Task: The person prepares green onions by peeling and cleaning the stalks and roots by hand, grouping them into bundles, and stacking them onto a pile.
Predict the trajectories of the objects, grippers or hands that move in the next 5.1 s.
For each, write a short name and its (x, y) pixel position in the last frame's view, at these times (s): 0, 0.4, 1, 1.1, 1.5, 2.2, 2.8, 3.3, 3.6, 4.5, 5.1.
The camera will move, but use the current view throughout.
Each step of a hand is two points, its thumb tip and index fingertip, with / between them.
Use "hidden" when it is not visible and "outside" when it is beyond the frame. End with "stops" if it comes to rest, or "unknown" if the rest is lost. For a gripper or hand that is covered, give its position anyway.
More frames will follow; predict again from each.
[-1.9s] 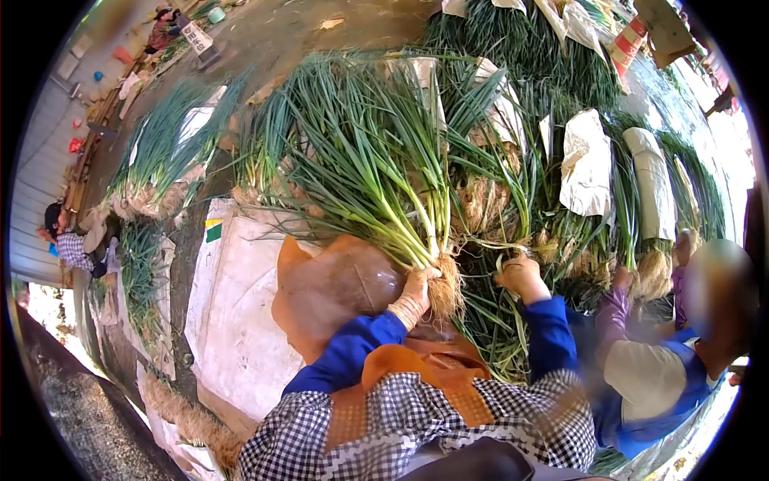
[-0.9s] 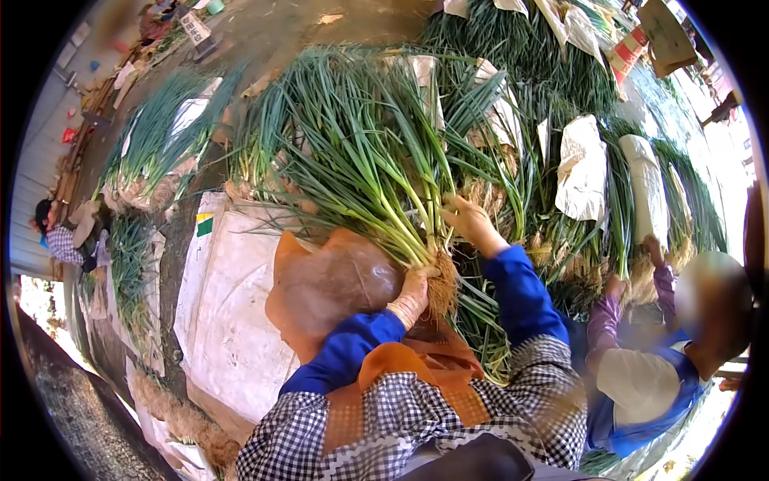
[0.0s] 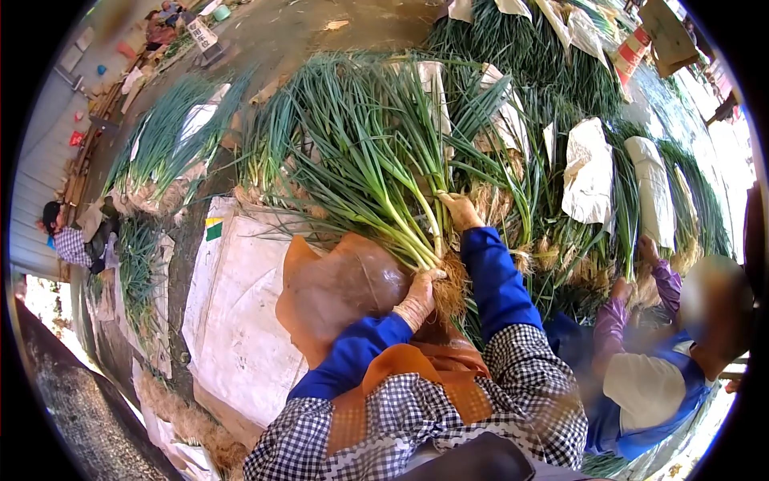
right hand: (442, 194)/(440, 199) (468, 220)/(466, 232) (453, 227)/(451, 234) (460, 244)/(460, 255) (444, 215)/(440, 206) (448, 222)/(449, 221) (453, 216)/(443, 221) (482, 272)/(485, 263) (448, 257)/(455, 260) (484, 280)/(481, 276) (440, 238)/(442, 233)

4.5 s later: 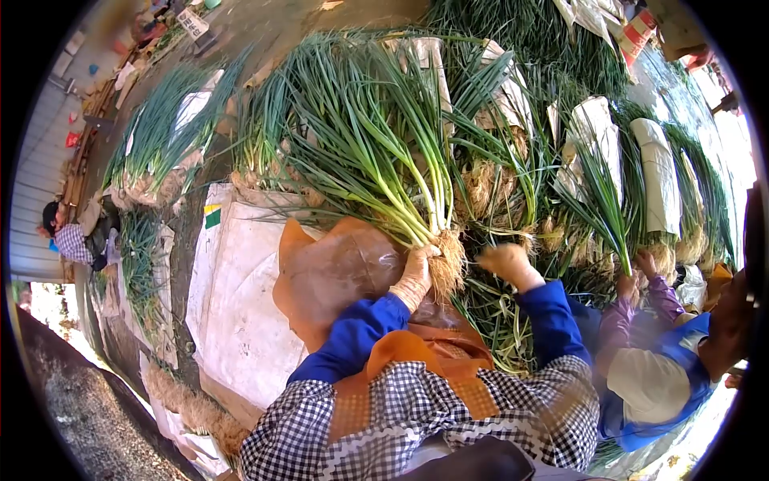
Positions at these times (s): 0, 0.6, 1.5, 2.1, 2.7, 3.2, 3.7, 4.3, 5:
large bunch of green onions: (390, 166) (390, 166) (394, 163) (387, 101) (355, 128) (349, 134) (328, 144) (330, 138) hidden
left hand: (430, 248)/(434, 237) (435, 246)/(439, 235) (419, 241)/(429, 229) (202, 160)/(328, 93) (219, 178)/(300, 132) (230, 194)/(308, 154) (213, 208)/(285, 162) (225, 196)/(297, 150) unknown
right hand: (487, 262)/(484, 257) (441, 218)/(443, 213) (517, 216)/(514, 233) (415, 138)/(417, 122) (419, 166)/(422, 153) (443, 112)/(435, 108) (473, 100)/(463, 110) (373, 144)/(363, 146) (433, 223)/(433, 212)

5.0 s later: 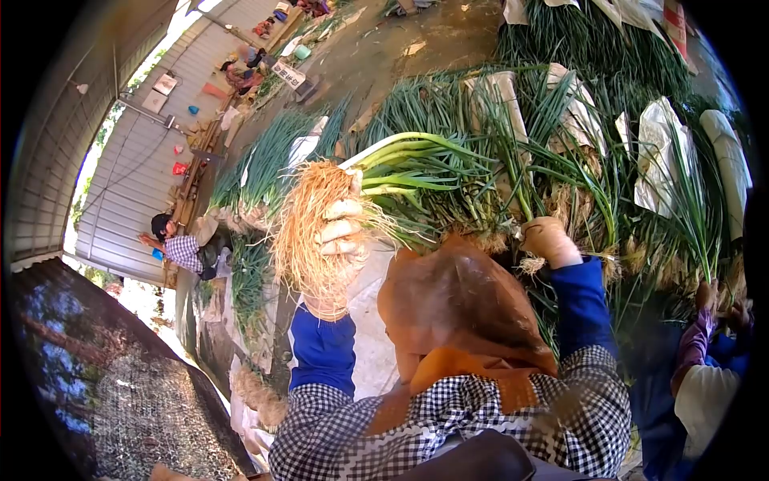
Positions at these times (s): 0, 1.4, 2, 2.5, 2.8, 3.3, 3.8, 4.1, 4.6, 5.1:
large bunch of green onions: hidden (349, 182) (195, 183) (230, 180) (211, 249) (321, 347) (350, 356) (350, 338) stops
small bunch of green onions: (603, 204) (603, 204) (603, 204) (603, 204) (603, 204) (603, 204) (603, 204) (606, 206) (567, 215) (555, 227)
right hand: (500, 239)/(503, 231) (509, 256)/(506, 262) (470, 229)/(469, 220) (481, 213)/(484, 210) (502, 214)/(498, 202) (562, 259)/(560, 246) (591, 288)/(595, 278) (607, 227)/(614, 227) (570, 239)/(565, 244) (588, 350)/(600, 350)

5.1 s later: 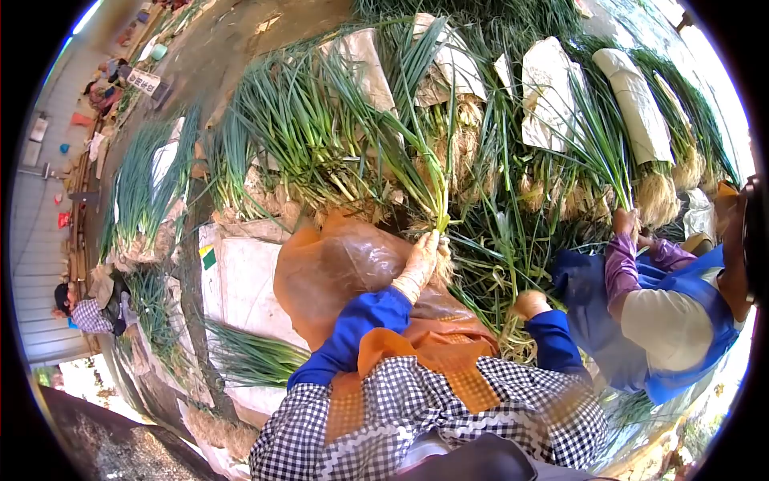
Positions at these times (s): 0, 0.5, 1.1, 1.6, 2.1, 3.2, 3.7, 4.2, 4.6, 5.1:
small bunch of green onions: (437, 186) (430, 185) (437, 184) (442, 187) (329, 160) (375, 195) (381, 190) (377, 198) (369, 187) (203, 144)
left hand: (436, 230)/(443, 235) (416, 227)/(426, 225) (443, 247)/(430, 231) (441, 241)/(448, 244) (361, 220)/(370, 214) (424, 244)/(425, 235) (435, 251)/(430, 239) (432, 246)/(426, 234) (391, 236)/(399, 229) (232, 205)/(241, 186)
right hand: (504, 295)/(517, 290) (436, 270)/(452, 277) (429, 228)/(436, 228) (451, 244)/(445, 244) (412, 209)/(417, 213) (431, 228)/(434, 223) (407, 206)/(419, 206) (505, 247)/(512, 247) (468, 222)/(469, 233) (472, 265)/(475, 265)

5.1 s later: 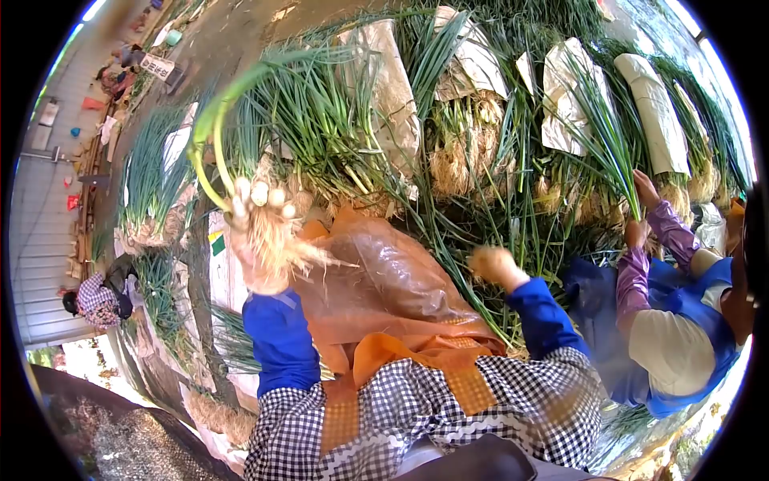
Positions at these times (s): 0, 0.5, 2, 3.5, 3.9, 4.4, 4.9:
small bunch of green onions: (214, 132) (315, 147) (383, 189) (392, 193) (384, 194) (395, 183) (400, 186)
left hand: (242, 197)/(252, 177) (364, 180)/(374, 173) (445, 225)/(457, 226) (454, 235)/(458, 226) (440, 234)/(443, 227) (456, 240)/(444, 224) (449, 232)/(449, 226)
right hand: (485, 266)/(488, 266) (465, 140)/(461, 138) (488, 223)/(497, 226) (469, 215)/(464, 228) (470, 239)/(467, 244) (443, 219)/(454, 224) (457, 253)/(468, 247)

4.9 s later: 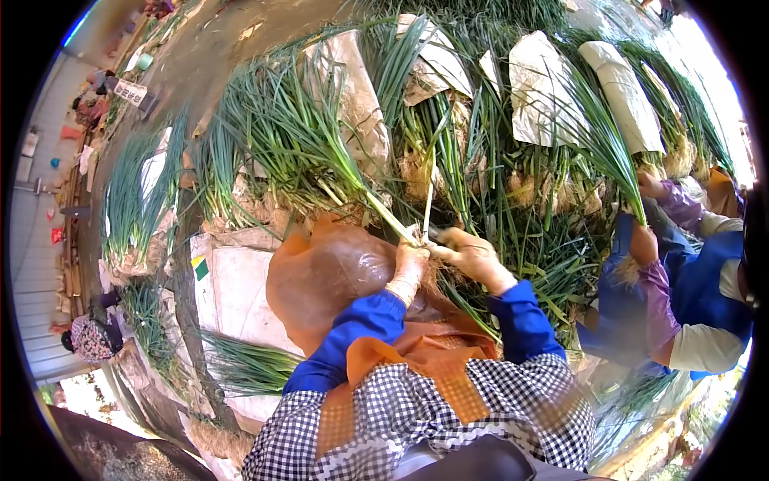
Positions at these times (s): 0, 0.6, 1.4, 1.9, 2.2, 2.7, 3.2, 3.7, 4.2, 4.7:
small bunch of green onions: (373, 195) (335, 172) (376, 200) (368, 197) (365, 197) (393, 211) (387, 209) (382, 208) (376, 208) (385, 204)
left hand: (425, 235)/(425, 229) (399, 217)/(400, 216) (432, 241)/(433, 232) (427, 239)/(429, 234) (424, 247)/(425, 237) (447, 267)/(445, 260) (441, 257)/(441, 254) (433, 251)/(432, 246) (429, 251)/(428, 248) (430, 251)/(428, 241)
right hand: (434, 255)/(445, 248) (453, 217)/(464, 213) (530, 272)/(525, 280) (456, 283)/(469, 284) (452, 261)/(450, 257) (439, 218)/(454, 218) (459, 205)/(450, 195) (478, 253)/(484, 251) (458, 262)/(465, 275) (450, 212)/(438, 224)

